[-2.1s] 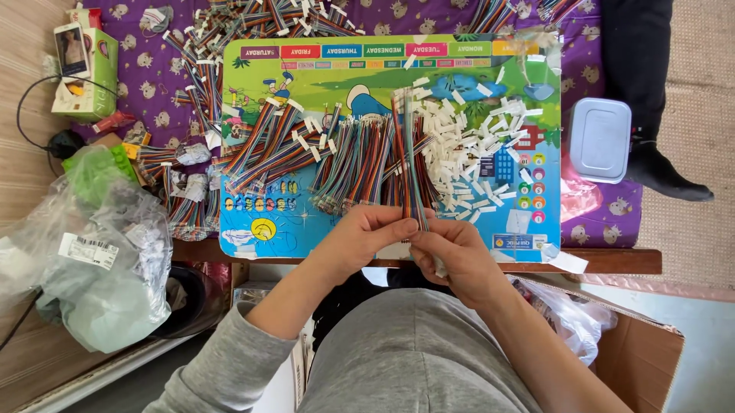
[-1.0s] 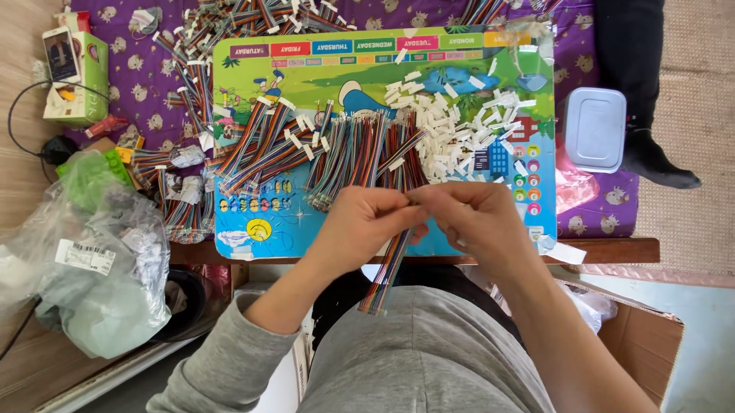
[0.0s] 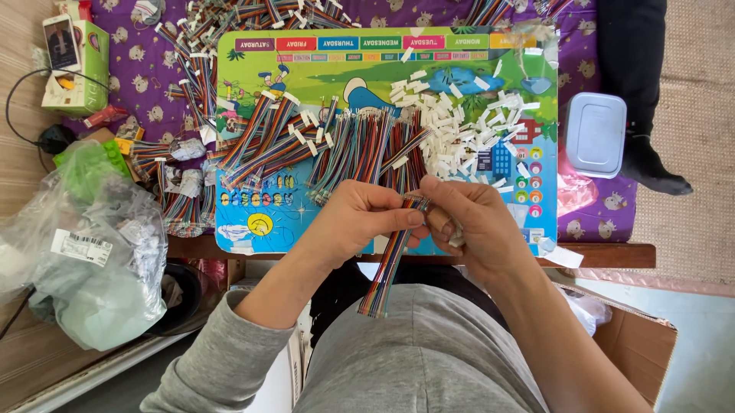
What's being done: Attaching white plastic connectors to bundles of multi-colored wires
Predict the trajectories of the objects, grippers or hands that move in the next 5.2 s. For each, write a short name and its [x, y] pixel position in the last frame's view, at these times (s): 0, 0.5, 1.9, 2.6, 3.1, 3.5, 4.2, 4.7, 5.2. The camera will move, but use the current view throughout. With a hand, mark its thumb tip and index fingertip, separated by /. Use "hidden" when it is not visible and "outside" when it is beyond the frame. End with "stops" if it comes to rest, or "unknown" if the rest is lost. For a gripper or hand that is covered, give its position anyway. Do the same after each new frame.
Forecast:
multi-colored wire bundle: [393, 257] [388, 254] [367, 254] [355, 245] [361, 236] [363, 235] [364, 240] [362, 249] [364, 235]
white plastic connector: hidden hidden [439, 224] [427, 232] stops
handful of white plastic connectors: [456, 237] [448, 238] [456, 256] [465, 256] [469, 252] [471, 252] [468, 231] [462, 235] [462, 233]
left hand: [422, 218]/[419, 223] [422, 213]/[420, 223] [417, 243]/[419, 249] [410, 246]/[409, 252] [413, 238]/[412, 246] [415, 237]/[416, 244] [413, 241]/[418, 248] [415, 243]/[419, 253] [411, 237]/[412, 257]
right hand: [425, 178]/[423, 207] [425, 180]/[419, 202] [427, 239]/[425, 226] [439, 238]/[424, 226] [441, 235]/[429, 218] [440, 233]/[429, 217] [432, 239]/[425, 229] stops

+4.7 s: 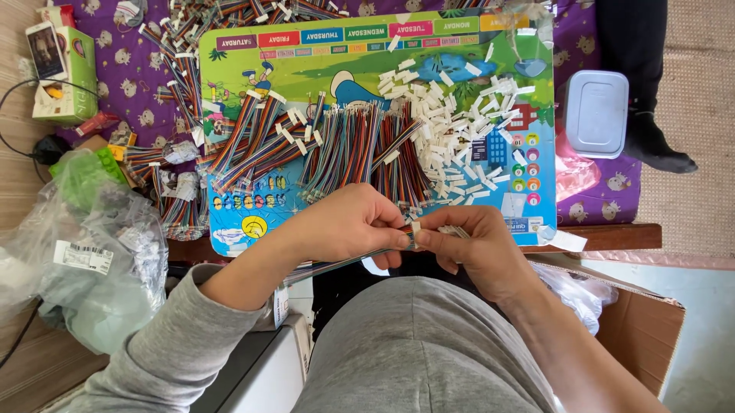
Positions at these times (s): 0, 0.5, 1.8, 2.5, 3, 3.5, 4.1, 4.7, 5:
multi-colored wire bundle: [347, 257] [348, 242] [237, 130] stops
multi-colored wire bundle: hidden hidden [376, 151] [410, 164] [385, 236] [381, 268] stops
handful of white plastic connectors: [454, 232] [453, 230] [441, 247] hidden hidden hidden hidden [445, 252] [447, 247]
left hand: [405, 243]/[409, 253] [401, 238]/[403, 258] [366, 186]/[349, 195] [411, 209]/[413, 208] [411, 190]/[416, 193] [416, 231]/[415, 234] [413, 238]/[412, 236] [422, 233]/[421, 236] [417, 230]/[417, 236]
right hand: [418, 237]/[413, 227] [420, 236]/[414, 228] [420, 209]/[407, 214] [396, 227]/[394, 227] [434, 210]/[424, 218] [411, 200]/[401, 202] [416, 184]/[408, 219] [415, 186]/[412, 224] [403, 186]/[398, 206]

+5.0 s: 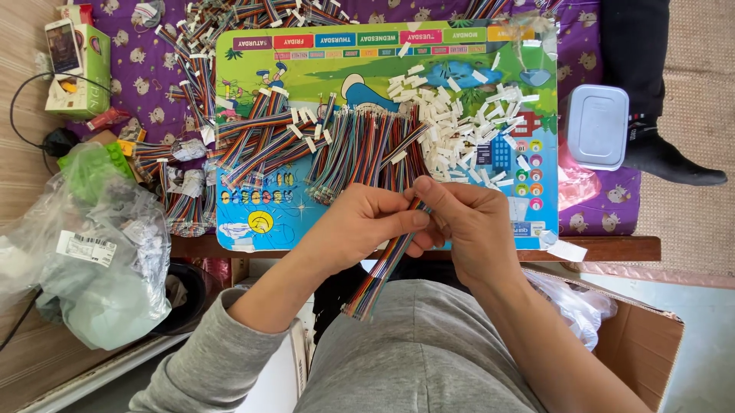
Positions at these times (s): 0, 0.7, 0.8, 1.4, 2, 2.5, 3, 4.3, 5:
multi-colored wire bundle: [387, 260] [366, 246] [366, 254] [358, 264] [353, 252] [350, 251] [353, 251] [349, 254] [350, 272]
white plastic connector: hidden [432, 202] [424, 219] [423, 244] [427, 232] [424, 230] [422, 223] [421, 233] [421, 239]
handful of white plastic connectors: [454, 240] [455, 233] [457, 239] [459, 257] [471, 253] [470, 258] hidden [461, 263] hidden
left hand: [425, 223]/[424, 229] [412, 216]/[412, 225] [420, 232]/[419, 238] [413, 258]/[411, 263] [413, 247]/[410, 253] [408, 244]/[410, 250] [411, 235]/[412, 244] [398, 216]/[407, 232] [401, 238]/[388, 262]
right hand: [414, 178]/[408, 198] [437, 209]/[421, 187] [436, 216]/[420, 201] [424, 229]/[417, 225] [438, 236]/[428, 218] [433, 236]/[424, 225] [426, 225]/[424, 220] [424, 236]/[419, 230] [425, 246]/[421, 237]

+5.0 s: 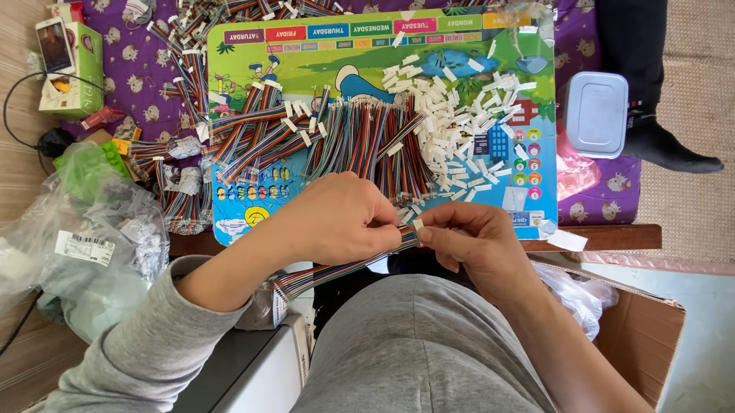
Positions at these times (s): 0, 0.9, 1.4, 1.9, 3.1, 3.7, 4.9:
multi-colored wire bundle: [347, 264] [349, 253] [357, 233] [357, 235] [345, 215] [262, 132] [262, 132]
multi-colored wire bundle: hidden hidden hidden hidden hidden [360, 152] [372, 177]
white plastic connector: [418, 229] [417, 225] [424, 218] [419, 214] [404, 196] [305, 102] [305, 102]
left hand: [396, 228]/[385, 252] [395, 220]/[367, 244] [399, 222]/[394, 242] [399, 217]/[399, 237] [389, 213]/[384, 225] [366, 189]/[352, 185] [361, 121]/[378, 116]
right hand: [421, 235]/[418, 227] [419, 235]/[416, 226] [424, 227]/[422, 219] [418, 220]/[417, 212] [402, 205]/[401, 201] [434, 189]/[422, 192] [409, 240]/[399, 242]

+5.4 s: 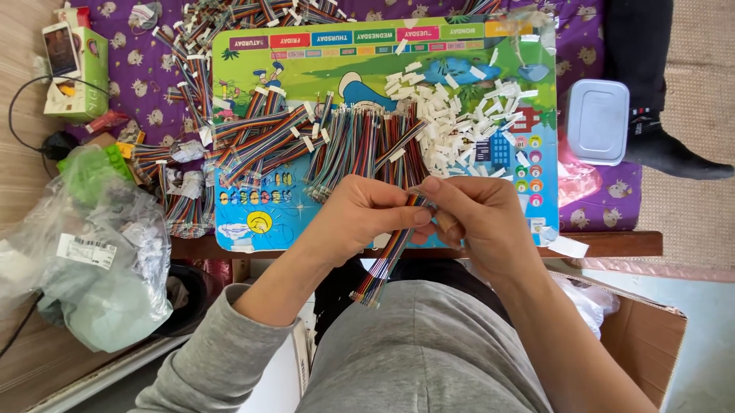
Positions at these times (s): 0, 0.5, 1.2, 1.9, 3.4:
multi-colored wire bundle: [392, 250] [376, 238] [383, 251] [372, 256] [357, 249]
white plastic connector: hidden hidden [430, 219] [427, 234] [425, 241]
left hand: [429, 217]/[422, 222] [414, 204]/[417, 209] [418, 222]/[426, 222] [419, 245]/[424, 241] [411, 254]/[414, 256]
right hand: [427, 181]/[419, 199] [436, 183]/[419, 187] [429, 205]/[418, 208] [427, 236]/[421, 223] [428, 241]/[422, 233]

